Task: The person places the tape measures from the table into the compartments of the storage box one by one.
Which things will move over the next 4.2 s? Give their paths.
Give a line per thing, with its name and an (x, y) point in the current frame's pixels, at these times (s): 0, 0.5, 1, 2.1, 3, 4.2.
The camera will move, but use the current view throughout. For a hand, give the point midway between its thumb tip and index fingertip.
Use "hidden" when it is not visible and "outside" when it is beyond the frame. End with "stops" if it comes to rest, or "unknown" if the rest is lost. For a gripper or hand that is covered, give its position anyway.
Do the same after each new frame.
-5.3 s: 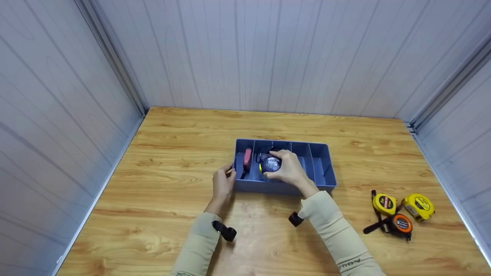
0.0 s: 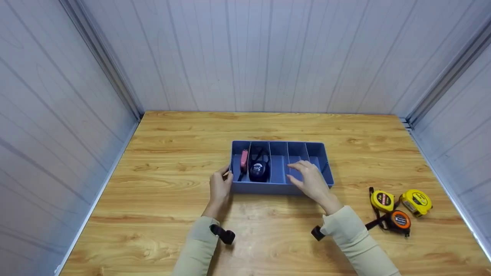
right hand: (285, 169) (297, 171) (313, 172) (345, 181) (367, 189) (381, 195)

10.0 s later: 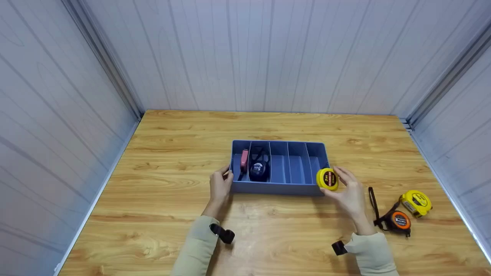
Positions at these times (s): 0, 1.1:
yellow tape measure with black label: (328, 179) (307, 172)
right hand: (325, 177) (304, 170)

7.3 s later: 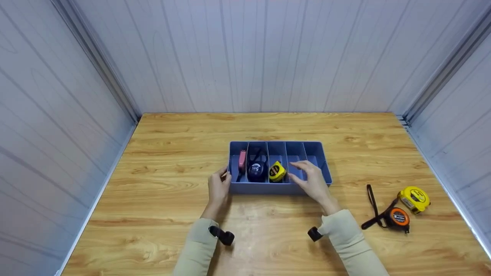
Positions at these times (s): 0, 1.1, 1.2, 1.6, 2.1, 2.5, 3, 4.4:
right hand: (287, 168) (315, 177) (319, 177) (335, 179) (353, 186) (364, 190) (378, 196) (394, 207)

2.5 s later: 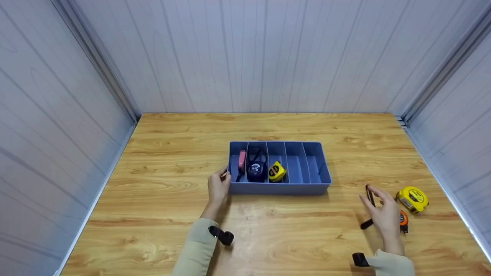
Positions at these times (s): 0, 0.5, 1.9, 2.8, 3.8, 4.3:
orange and black tape measure: (402, 219) (402, 219) (398, 217) (396, 217) (388, 208) (381, 200)
right hand: (363, 190) (377, 196) (393, 207) (390, 210) (384, 202) (376, 193)

